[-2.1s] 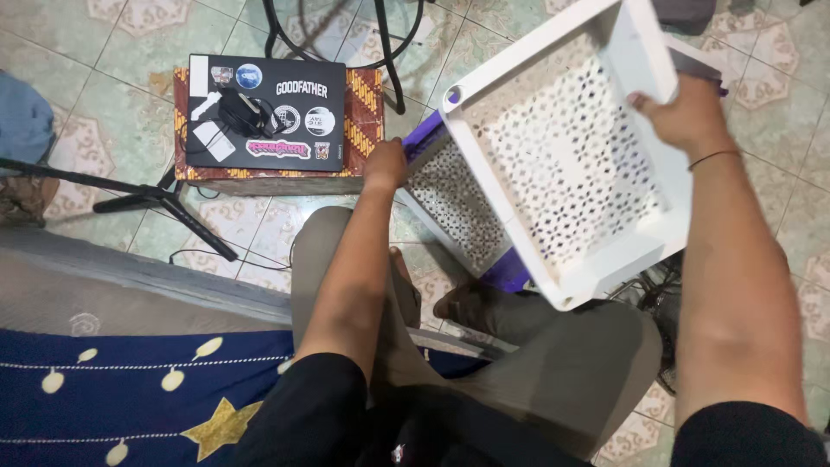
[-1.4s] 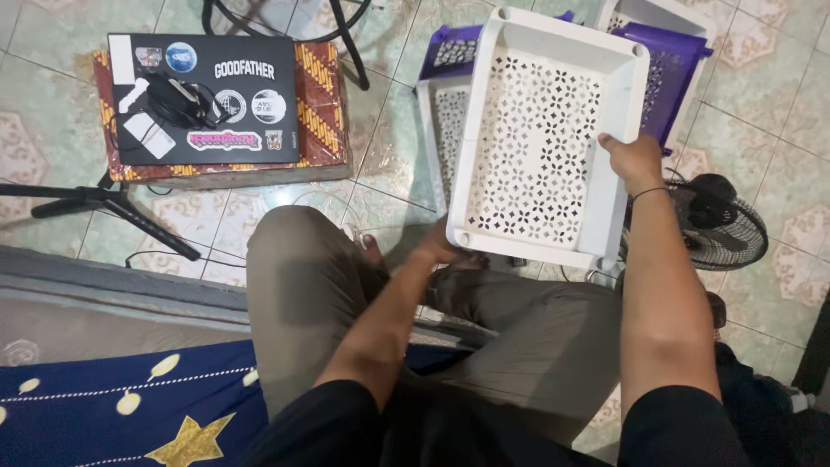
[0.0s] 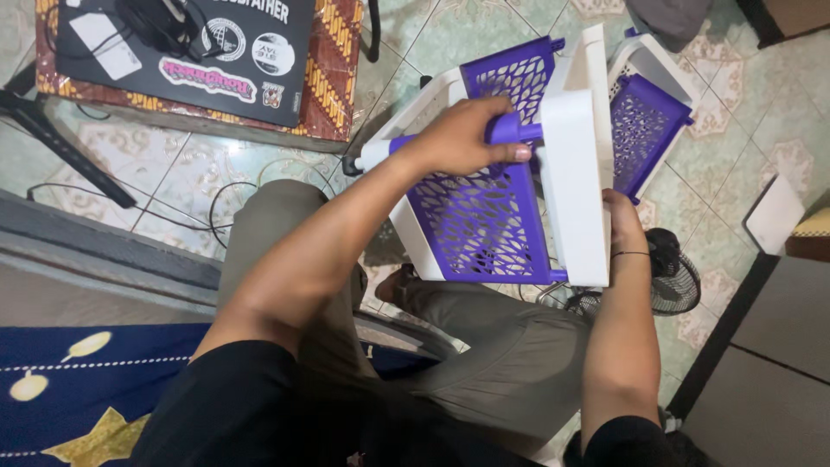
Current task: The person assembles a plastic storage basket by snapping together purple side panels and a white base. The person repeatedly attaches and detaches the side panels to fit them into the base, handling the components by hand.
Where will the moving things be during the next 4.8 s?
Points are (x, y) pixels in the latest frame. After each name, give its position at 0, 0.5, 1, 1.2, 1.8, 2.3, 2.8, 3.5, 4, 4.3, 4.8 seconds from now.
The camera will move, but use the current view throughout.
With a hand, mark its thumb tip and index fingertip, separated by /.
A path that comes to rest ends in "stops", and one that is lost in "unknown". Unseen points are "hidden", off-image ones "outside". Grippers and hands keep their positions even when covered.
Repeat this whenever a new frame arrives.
white perforated tray: (578, 162) (577, 154) (589, 145) (584, 150) (577, 148) (597, 150) (594, 154) (583, 156) (555, 145) (557, 160) (543, 164)
white base tray with wheels: (409, 169) (405, 170) (402, 173) (407, 169) (406, 173) (404, 176) (404, 177) (404, 176) (396, 168) (395, 196) hidden
purple side panel: (477, 214) (478, 214) (478, 217) (475, 220) (478, 219) (475, 220) (475, 221) (472, 221) (466, 219) (460, 221) (472, 216)
purple side panel: (512, 80) (499, 79) (495, 78) (503, 80) (497, 81) (499, 88) (501, 88) (500, 81) (497, 69) (489, 77) hidden
left hand: (526, 157)/(511, 122) (528, 155)/(515, 119) (528, 161)/(511, 133) (527, 164)/(510, 136) (527, 159)/(508, 133) (525, 159)/(508, 133) (525, 162)/(509, 135) (524, 163)/(516, 120) (533, 123)/(472, 118) (514, 115)/(475, 107) (492, 135)/(477, 101)
right hand: (601, 192)/(586, 194) (597, 180)/(580, 183) (608, 181)/(593, 184) (609, 181)/(593, 184) (600, 178)/(582, 179) (620, 183)/(602, 181) (615, 188)/(602, 185) (604, 189)/(593, 191) (585, 183)/(578, 181) (598, 189)/(583, 186) (583, 192)/(581, 180)

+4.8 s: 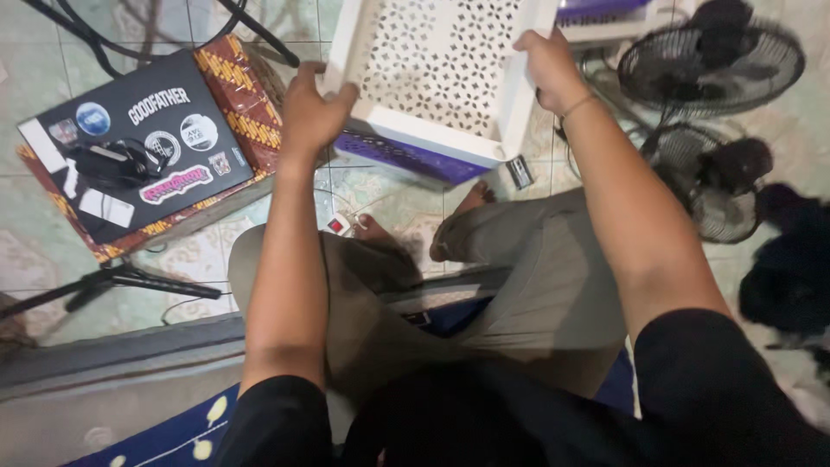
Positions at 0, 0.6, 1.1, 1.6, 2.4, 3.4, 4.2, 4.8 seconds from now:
white perforated tray: (441, 58) (414, 57) (411, 55) (403, 68) (372, 40) (405, 28) (383, 14) (391, 26)
white base tray with wheels: hidden hidden hidden hidden (537, 42) (575, 85) (558, 80) (545, 147)
purple side panel: hidden hidden hidden hidden (489, 20) (501, 61) (482, 57) (472, 91)
left hand: (351, 86)/(320, 66) (500, 139)/(467, 121) (447, 176)/(433, 154) (390, 196)/(388, 169) (449, 129)/(425, 97) (387, 117)/(393, 92) (407, 118)/(371, 81) (399, 144)/(361, 80)
right hand: (518, 43)/(514, 30) (477, 69)/(482, 47) (542, 41)/(530, 47) (500, 108)/(503, 92) (459, 135)/(477, 119) (441, 176)/(468, 99) (416, 175)/(433, 111) outside

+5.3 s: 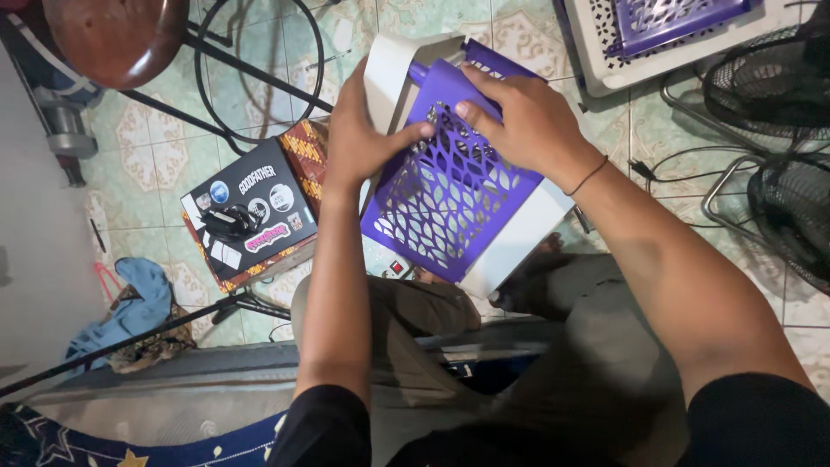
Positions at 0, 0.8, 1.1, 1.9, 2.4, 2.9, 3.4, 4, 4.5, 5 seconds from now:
white perforated tray: (386, 91) (416, 92) (421, 69) (468, 79) (435, 83) (449, 125) (462, 130) (478, 132) (453, 161) (453, 161)
white base tray with wheels: (519, 240) (529, 231) (540, 208) hidden hidden hidden hidden hidden (483, 206) (483, 206)
purple side panel: (499, 62) (491, 46) (498, 12) hidden hidden hidden hidden hidden hidden hidden
purple side panel: (447, 182) (470, 167) (483, 157) hidden hidden hidden hidden hidden hidden hidden
purple side panel: (677, 18) (677, 18) (677, 18) (677, 18) (677, 18) (677, 18) outside outside (422, 72) (280, 235)
left hand: (431, 128)/(368, 51) (426, 170)/(395, 97) (430, 168)/(394, 104) (419, 181)/(429, 175) (376, 158)/(335, 143) (376, 170)/(333, 149) (378, 169)/(355, 157) (392, 182)/(351, 160) (367, 125)/(368, 102) (351, 146)/(352, 133)
right hand: (460, 108)/(466, 65) (484, 105)/(505, 87) (517, 103)/(532, 90) (563, 106)/(575, 94) (546, 56)/outside (548, 52)/(574, 56) (635, 4)/(646, 1) outside (579, 111)/(581, 75) (481, 165)/(485, 142)

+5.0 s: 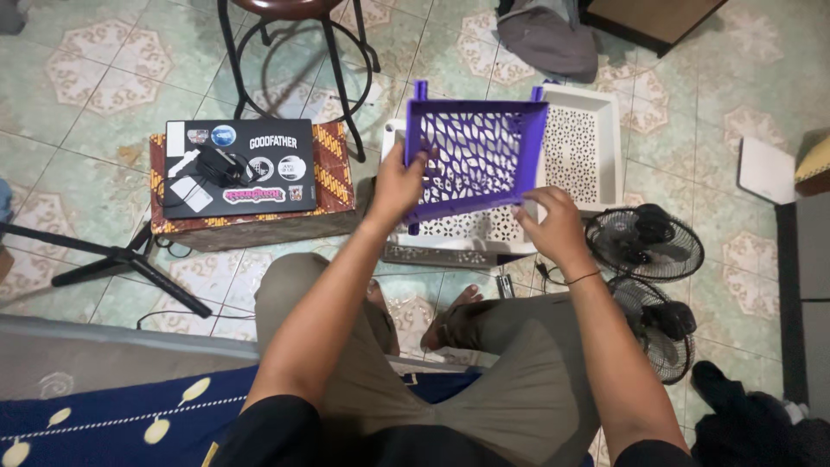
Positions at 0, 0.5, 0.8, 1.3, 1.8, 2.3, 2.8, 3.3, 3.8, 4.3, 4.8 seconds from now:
white perforated tray: (464, 223) (464, 223) (419, 180) (438, 180) (437, 170) (441, 172) (438, 165) (440, 180) (441, 165) (442, 164) (440, 157)
white base tray with wheels: (441, 256) (439, 251) (438, 249) (438, 246) (418, 214) (398, 184) (396, 185) stops
purple side panel: hidden (373, 195) (381, 178) (392, 170) (400, 170) (402, 170) (399, 166) stops
purple side panel: (473, 156) (490, 155) (488, 158) (486, 156) (469, 154) (465, 157) (449, 151) (426, 155) (442, 152) stops
left hand: (423, 152)/(426, 144) (474, 252)/(479, 199) (395, 195)/(388, 190) (415, 226)/(410, 223) (423, 241)/(418, 239) (428, 238)/(425, 227) (430, 233)/(427, 228) (431, 233)/(426, 226) (426, 225)/(427, 219) stops
right hand: (517, 208)/(525, 195) (522, 173)/(521, 147) (522, 179)/(522, 149) (519, 168)/(525, 122) (499, 164)/(507, 115) (488, 166)/(497, 115) (467, 150)/(478, 101) (452, 159)/(445, 104) (472, 160)/(466, 105) (467, 145)/(466, 96) (462, 155)/(466, 104)

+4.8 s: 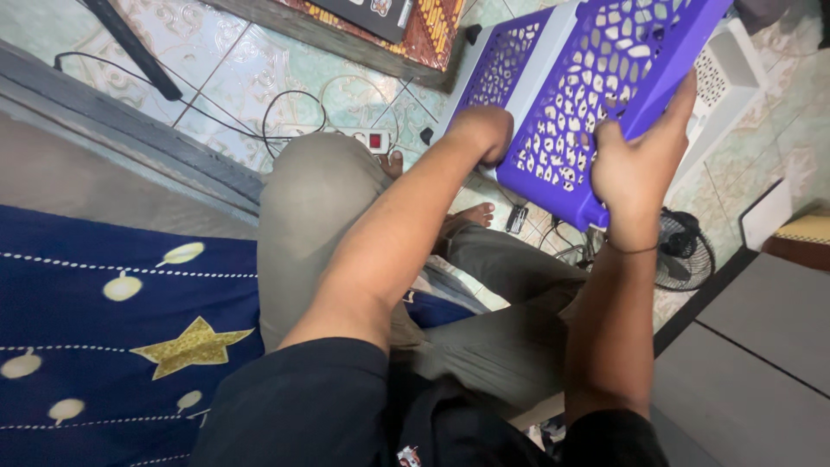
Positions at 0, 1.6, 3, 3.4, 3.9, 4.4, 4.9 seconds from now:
white perforated tray: (542, 71) (529, 53) (623, 176) (605, 185) (568, 155) stops
white base tray with wheels: (464, 75) (458, 95) (539, 108) (530, 108) (528, 91) hidden hidden
purple side panel: (502, 62) (489, 78) (588, 142) (576, 148) (559, 131) hidden hidden
purple side panel: (607, 104) (579, 113) (772, 228) (750, 233) (725, 212) (560, 106) (588, 100)
left hand: (484, 155)/(487, 148) (547, 98)/(540, 71) (528, 125)/(473, 129) (532, 128)/(477, 141) (501, 115)/(462, 131) (606, 37)/(572, 21) (688, 103)/(708, 39)
right hand: (617, 131)/(687, 70) outside outside (665, 268)/(674, 267) (632, 241)/(632, 241) (504, 201)/(500, 203) (572, 245)/(594, 216)

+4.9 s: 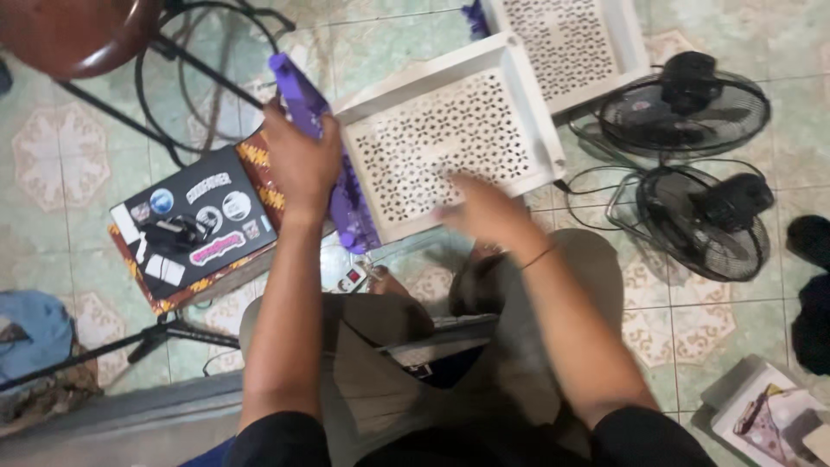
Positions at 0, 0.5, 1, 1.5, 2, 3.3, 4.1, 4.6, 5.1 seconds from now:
white perforated tray: (441, 143) (417, 136) (395, 143) (405, 152) (405, 152) (405, 152) (417, 114) (408, 81) (420, 87)
white base tray with wheels: hidden hidden hidden hidden hidden hidden (434, 196) (362, 141) (369, 146)
purple side panel: (322, 156) (312, 156) (273, 162) (274, 143) (274, 143) (274, 143) (314, 84) (330, 35) hidden
purple side panel: hidden outside outside (495, 22) (493, 18) (612, 86) (550, 156) (511, 152) (497, 164)
left hand: (325, 113)/(278, 96) (329, 128)/(318, 125) (301, 151)/(298, 149) (358, 230)/(339, 199) (359, 214)/(341, 194) (329, 212)/(325, 215) (391, 164)/(354, 179) (436, 205)/(417, 159) (458, 198)/(455, 182)
right hand: (439, 216)/(447, 175) (516, 145)/(527, 126) (500, 128)/(496, 136) (478, 119)/(489, 108) (491, 103)/(493, 102) (621, 89)/(608, 43) (636, 83)/(650, 89) (614, 89)/(608, 97) (623, 88)/(640, 55)

